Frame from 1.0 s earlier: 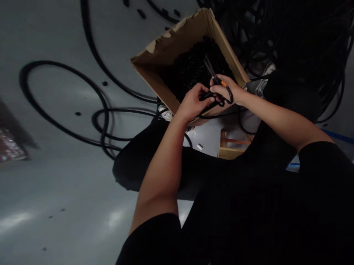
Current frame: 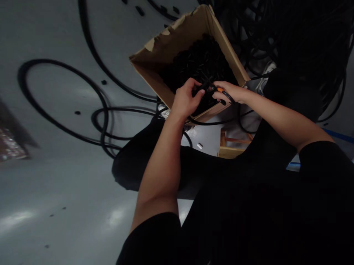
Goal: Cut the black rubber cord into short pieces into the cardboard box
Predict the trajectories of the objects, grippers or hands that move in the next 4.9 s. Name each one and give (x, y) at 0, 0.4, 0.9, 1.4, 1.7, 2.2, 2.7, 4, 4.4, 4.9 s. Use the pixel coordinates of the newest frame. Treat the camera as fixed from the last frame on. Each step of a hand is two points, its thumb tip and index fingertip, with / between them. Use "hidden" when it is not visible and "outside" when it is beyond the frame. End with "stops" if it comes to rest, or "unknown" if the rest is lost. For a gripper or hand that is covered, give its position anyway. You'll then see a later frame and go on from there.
black and orange scissors: (216, 88) (214, 88) (215, 91) (216, 92) (215, 91) (216, 91) (214, 91) (216, 91) (216, 91) (222, 74)
long black rubber cord: (198, 88) (197, 89) (197, 89) (200, 92) (197, 87) (198, 88) (201, 90) (201, 91) (204, 93) (209, 91)
left hand: (207, 89)/(202, 86) (204, 91)/(201, 85) (202, 92)/(202, 88) (203, 93)/(204, 95) (201, 85)/(202, 91) (204, 86)/(203, 91) (206, 90)/(205, 96) (206, 92)/(204, 97) (212, 95)/(209, 100) (216, 96)/(215, 94)
right hand: (209, 98)/(212, 94) (208, 97)/(213, 93) (204, 100)/(213, 97) (207, 103)/(214, 99) (212, 97)/(216, 98) (208, 101)/(212, 96) (201, 99)/(211, 95) (207, 98)/(211, 95) (199, 94)/(210, 94) (210, 81)/(216, 77)

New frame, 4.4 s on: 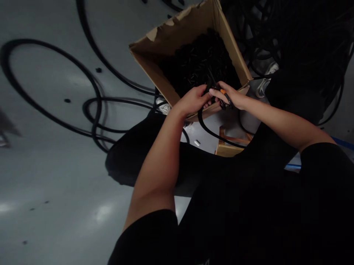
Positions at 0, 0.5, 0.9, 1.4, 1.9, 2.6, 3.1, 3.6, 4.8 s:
black and orange scissors: (218, 88) (226, 71) (228, 72) (222, 83) (222, 80) (222, 82) (220, 83) hidden (219, 90)
long black rubber cord: (206, 90) (211, 88) (193, 74) (193, 78) (197, 82) (197, 86) (195, 85) (196, 86) (195, 83)
left hand: (214, 92)/(211, 97) (219, 93)/(217, 92) (201, 73)/(194, 75) (202, 75)/(196, 78) (205, 84)/(201, 82) (205, 88)/(206, 88) (200, 88)/(203, 86) (197, 90)/(200, 85) (199, 88)/(198, 81)
right hand: (201, 90)/(212, 91) (213, 77)/(220, 74) (217, 79)/(219, 75) (212, 93)/(217, 87) (210, 90)/(217, 86) (210, 88)/(217, 83) (206, 87)/(220, 88) unknown

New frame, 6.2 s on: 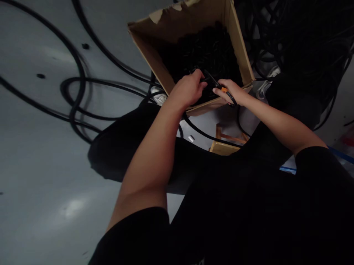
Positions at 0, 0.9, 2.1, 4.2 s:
black and orange scissors: (220, 86) (220, 89) (222, 89) (227, 138)
long black rubber cord: (202, 80) (207, 84) (205, 87) hidden
left hand: (205, 85)/(206, 79) (208, 87)/(208, 87) (205, 91)/(205, 89) unknown
right hand: (206, 93)/(217, 91) (211, 94)/(214, 91) (213, 94)/(219, 93) (216, 139)/(221, 136)

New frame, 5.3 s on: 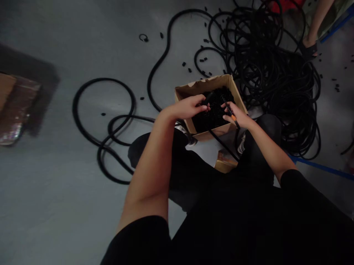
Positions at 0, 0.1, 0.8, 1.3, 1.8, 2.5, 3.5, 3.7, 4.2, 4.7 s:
black and orange scissors: (229, 110) (226, 104) (218, 107) (219, 109) (217, 113) (218, 113) (220, 111) stops
long black rubber cord: (205, 102) (206, 98) (211, 108) (212, 110) (210, 115) (208, 116) (212, 107) (212, 109) (210, 106) (209, 107)
left hand: (209, 109)/(207, 107) (209, 106)/(209, 104) (211, 112)/(213, 110) (211, 114)/(213, 112) (209, 119)/(213, 117) (208, 121)/(209, 118) (217, 108)/(216, 110) (216, 111)/(215, 112) (215, 107)/(210, 112) (213, 106)/(212, 109)
right hand: (223, 118)/(221, 107) (221, 111)/(217, 101) (218, 110)/(214, 100) (218, 112)/(215, 102) (216, 115)/(214, 109) (217, 114)/(216, 111) (212, 116)/(216, 111) (212, 116)/(216, 112) (213, 111)/(217, 111) (217, 113)/(217, 112)

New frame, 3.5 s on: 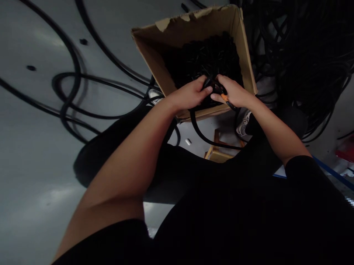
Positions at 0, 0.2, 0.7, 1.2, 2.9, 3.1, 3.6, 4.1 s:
left hand: (215, 89)/(213, 87) (214, 91)/(212, 89) (211, 87)/(204, 90) (209, 85)/(207, 85) (211, 92)/(208, 90) (212, 91)/(209, 87) (208, 81)/(203, 83) (210, 82)/(211, 80)
right hand: (207, 98)/(213, 88) (208, 98)/(213, 88) (208, 93)/(214, 90) (214, 95)/(214, 91) (206, 100)/(213, 94) (206, 97)/(216, 94) (202, 92)/(217, 93) (208, 93)/(216, 91)

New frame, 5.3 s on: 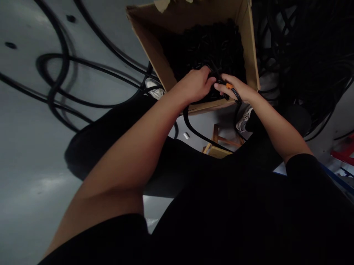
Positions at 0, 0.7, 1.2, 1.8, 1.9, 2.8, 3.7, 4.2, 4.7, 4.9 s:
long black rubber cord: (212, 75) (214, 76) (212, 73) (204, 80) (203, 77) (210, 83) (210, 79) (206, 80) (205, 78) (210, 81)
left hand: (215, 81)/(212, 79) (218, 81)/(215, 77) (217, 78)/(213, 77) (208, 85)/(208, 82) (207, 84)/(207, 81) (211, 89)/(213, 84) (209, 85)/(213, 81) (214, 89)/(211, 80) (204, 83)/(203, 77) (211, 88)/(210, 81)

